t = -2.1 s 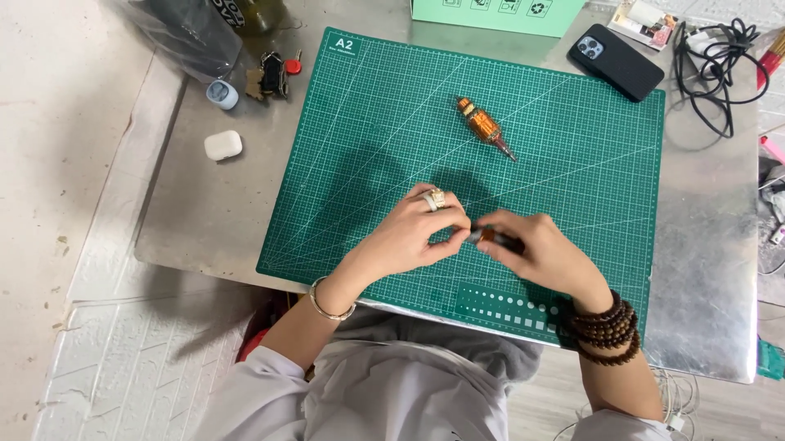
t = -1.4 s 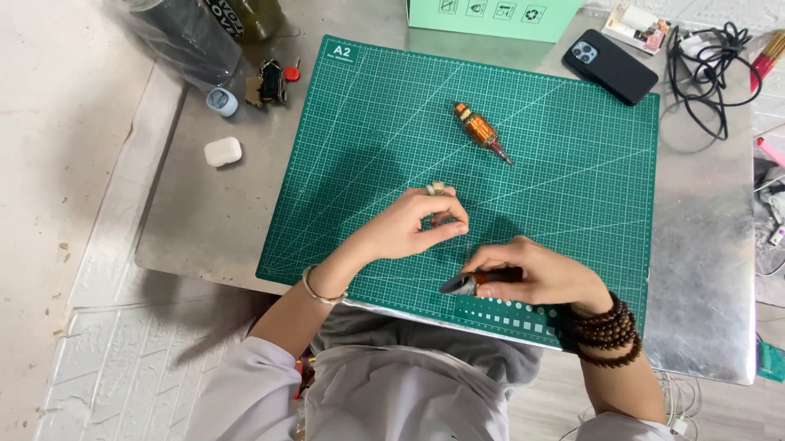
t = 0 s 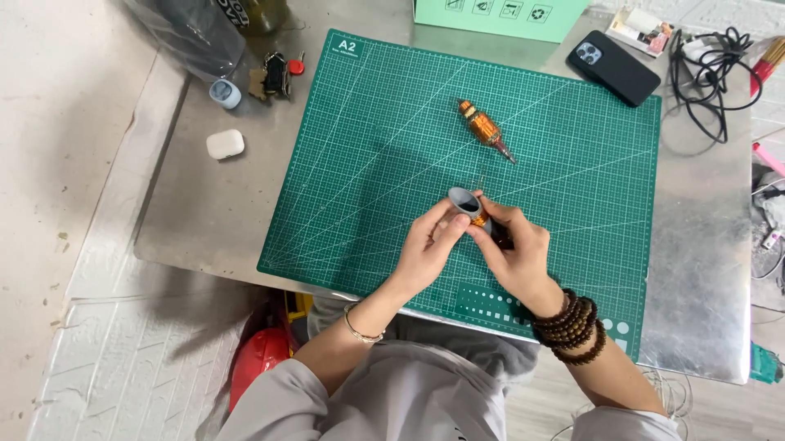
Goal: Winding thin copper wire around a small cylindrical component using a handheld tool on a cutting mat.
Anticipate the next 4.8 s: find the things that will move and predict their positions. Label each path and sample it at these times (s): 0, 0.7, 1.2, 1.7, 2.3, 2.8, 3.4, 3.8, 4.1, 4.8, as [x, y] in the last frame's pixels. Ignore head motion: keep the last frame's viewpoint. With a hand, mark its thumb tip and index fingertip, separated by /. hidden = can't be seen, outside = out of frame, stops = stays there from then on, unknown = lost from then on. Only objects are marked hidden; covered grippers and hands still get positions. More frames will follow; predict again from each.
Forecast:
gray plastic tube wound with copper wire: [475, 213] [461, 222] [448, 198] [432, 204] stops
left hand: [470, 218]/[480, 192] [453, 207]/[472, 193] [448, 197]/[463, 178] [434, 209]/[441, 187] [432, 210]/[445, 189] stops
right hand: [471, 227]/[484, 206] [480, 211]/[475, 209] [473, 210]/[464, 195] [457, 218]/[443, 207] [457, 218]/[444, 207] [453, 219]/[444, 213] [452, 218]/[442, 208] [455, 219]/[443, 213] [454, 219]/[443, 216] [450, 221]/[440, 221]

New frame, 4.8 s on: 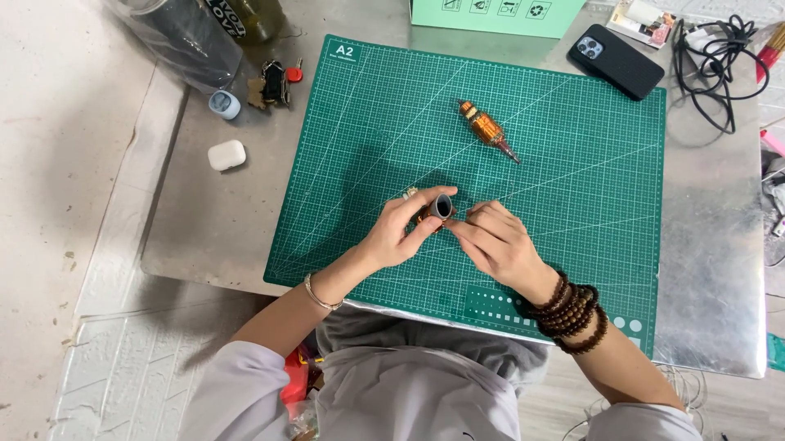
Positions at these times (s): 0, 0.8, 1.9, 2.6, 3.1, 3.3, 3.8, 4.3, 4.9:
gray plastic tube wound with copper wire: [437, 212] [429, 206] [423, 200] [403, 188] [426, 194] [425, 195] [424, 197] [426, 199] [411, 193]
left hand: [437, 218]/[452, 193] [443, 215]/[447, 198] [446, 204]/[443, 202] [428, 173]/[425, 178] [443, 203]/[442, 198] [441, 205]/[442, 199] [442, 207]/[442, 201] [444, 209]/[443, 205] [433, 196]/[430, 194]
right hand: [456, 226]/[446, 226] [466, 223]/[459, 223] [525, 187]/[515, 187] [562, 178]/[552, 181] [475, 207]/[473, 185] [457, 203]/[449, 189] [458, 216]/[457, 214] [470, 204]/[473, 207] [513, 184]/[516, 185]

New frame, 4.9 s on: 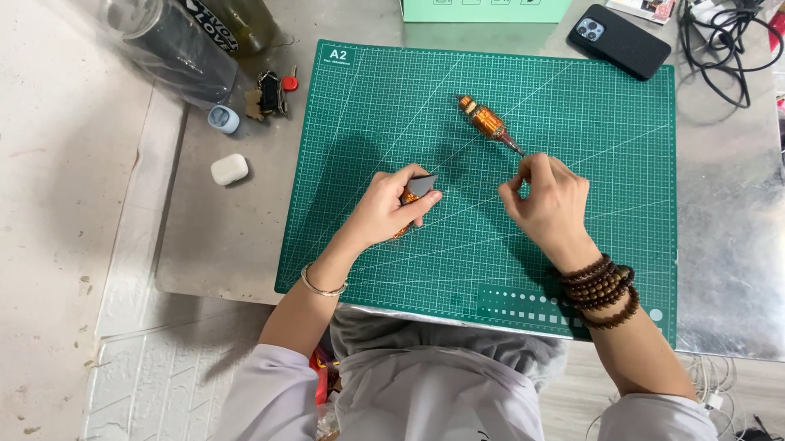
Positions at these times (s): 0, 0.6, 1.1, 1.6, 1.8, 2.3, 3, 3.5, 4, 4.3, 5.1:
gray plastic tube wound with copper wire: [413, 195] [381, 191] [317, 195] [268, 203] [242, 205] [235, 199] [232, 188] [308, 168] [434, 176] stops
copper-wound motor armature: [488, 121] [488, 121] [488, 121] [488, 121] [490, 121] [490, 122] [536, 145] [573, 159] stops
left hand: [436, 196]/[433, 194] [405, 177]/[402, 182] [340, 174]/[337, 185] [286, 181]/[285, 187] [256, 178]/[253, 184] [252, 174]/[248, 182] [249, 161]/[245, 170] [332, 151]/[326, 164] [464, 166]/[467, 169] [459, 160]/[462, 164] [465, 169]/[457, 142]
right hand: [518, 177]/[521, 178] [554, 161]/[558, 162] [560, 157]/[565, 157] [565, 154]/[571, 154] [587, 143]/[595, 150] [599, 156]/[609, 156] [628, 155]/[642, 155] [627, 162]/[634, 137] [466, 172]/[457, 151] [471, 168]/[461, 177] [474, 167]/[471, 163]

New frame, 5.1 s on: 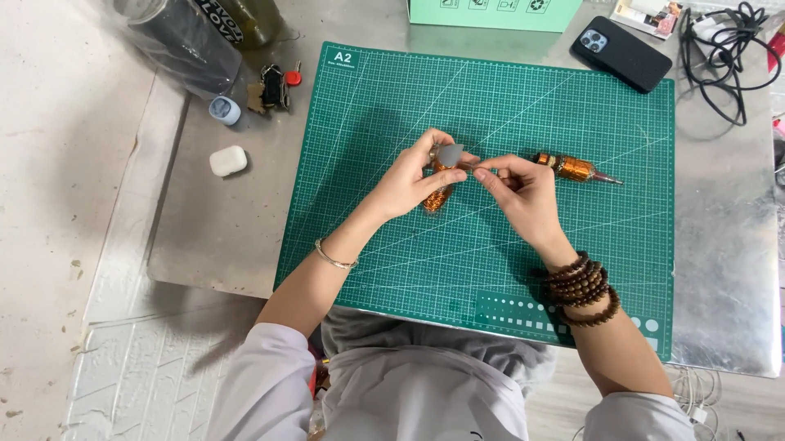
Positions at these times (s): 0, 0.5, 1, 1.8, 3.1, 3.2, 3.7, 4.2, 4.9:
gray plastic tube wound with copper wire: [442, 178] [449, 174] [454, 172] [455, 174] [455, 176] [456, 180] [459, 175] [460, 172] [464, 169]
left hand: [468, 176]/[460, 148] [461, 168]/[465, 143] [457, 159]/[464, 143] [461, 165]/[474, 151] [458, 159]/[473, 150] [466, 166]/[477, 155] [462, 158]/[476, 158] [464, 167]/[480, 146] [467, 165]/[473, 162]
right hand: [476, 174]/[474, 169] [475, 176]/[472, 173] [469, 174]/[468, 167] [476, 166]/[477, 167] [476, 163]/[474, 172] [477, 163]/[475, 172] [470, 167]/[469, 175] [470, 165]/[474, 160] [476, 167]/[481, 143]

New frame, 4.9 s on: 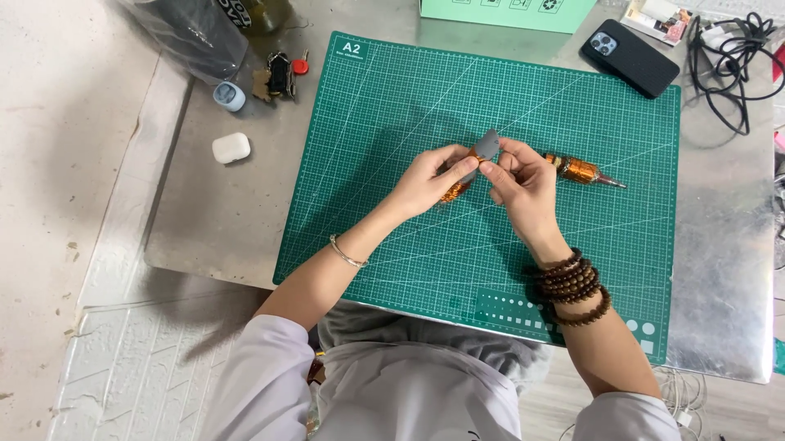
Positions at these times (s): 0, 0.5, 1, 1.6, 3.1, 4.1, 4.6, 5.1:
left hand: [474, 162]/[480, 161] [472, 162]/[486, 143] [476, 161]/[488, 141] [479, 160]/[486, 146] [490, 169]/[494, 135] [473, 161]/[493, 151] [484, 165]/[495, 152] [463, 149]/[485, 139]
right hand: [483, 165]/[489, 142] [481, 168]/[488, 142] [487, 165]/[493, 144] [486, 166]/[491, 147] [492, 160]/[494, 150] [487, 168]/[487, 171] [481, 167]/[482, 175] [488, 162]/[490, 174]

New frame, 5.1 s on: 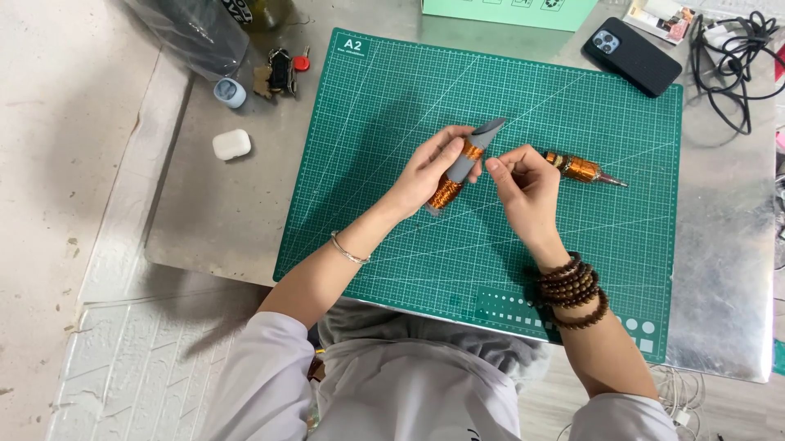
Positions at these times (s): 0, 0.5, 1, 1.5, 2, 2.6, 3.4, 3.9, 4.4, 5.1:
left hand: [465, 145]/[486, 135] [479, 164]/[498, 153] [484, 182]/[492, 169] [483, 180]/[477, 132] [470, 154]/[484, 136] [469, 154]/[484, 134] [470, 154]/[487, 138] [478, 166]/[488, 140] [467, 157]/[482, 136] [466, 156]/[486, 139]

